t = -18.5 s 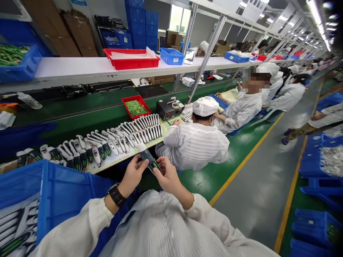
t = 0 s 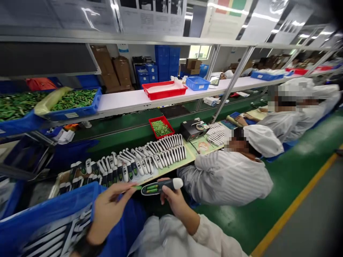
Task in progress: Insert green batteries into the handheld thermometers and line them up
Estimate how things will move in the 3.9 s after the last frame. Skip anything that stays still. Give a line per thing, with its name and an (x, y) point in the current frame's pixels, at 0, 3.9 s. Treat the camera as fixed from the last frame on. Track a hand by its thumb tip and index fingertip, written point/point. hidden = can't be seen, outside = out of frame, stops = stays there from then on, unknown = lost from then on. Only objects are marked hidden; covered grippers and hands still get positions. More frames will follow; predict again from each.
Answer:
left hand: (138, 188)/(136, 186) outside
right hand: (163, 187)/(160, 183) (23, 255)/(15, 254)

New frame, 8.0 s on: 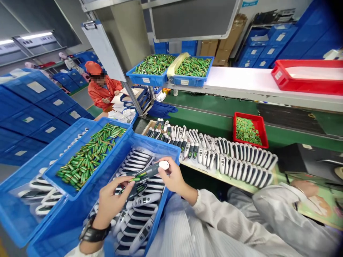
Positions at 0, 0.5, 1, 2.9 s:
white and navy thermometer: (150, 171) (144, 176) (147, 177) (135, 179)
left hand: (131, 183)/(130, 179) (130, 190)/(131, 185) (135, 190)/(136, 187) unknown
right hand: (159, 171)/(159, 164) (154, 173)/(155, 167) (154, 174)/(155, 166) (147, 184)/(147, 180)

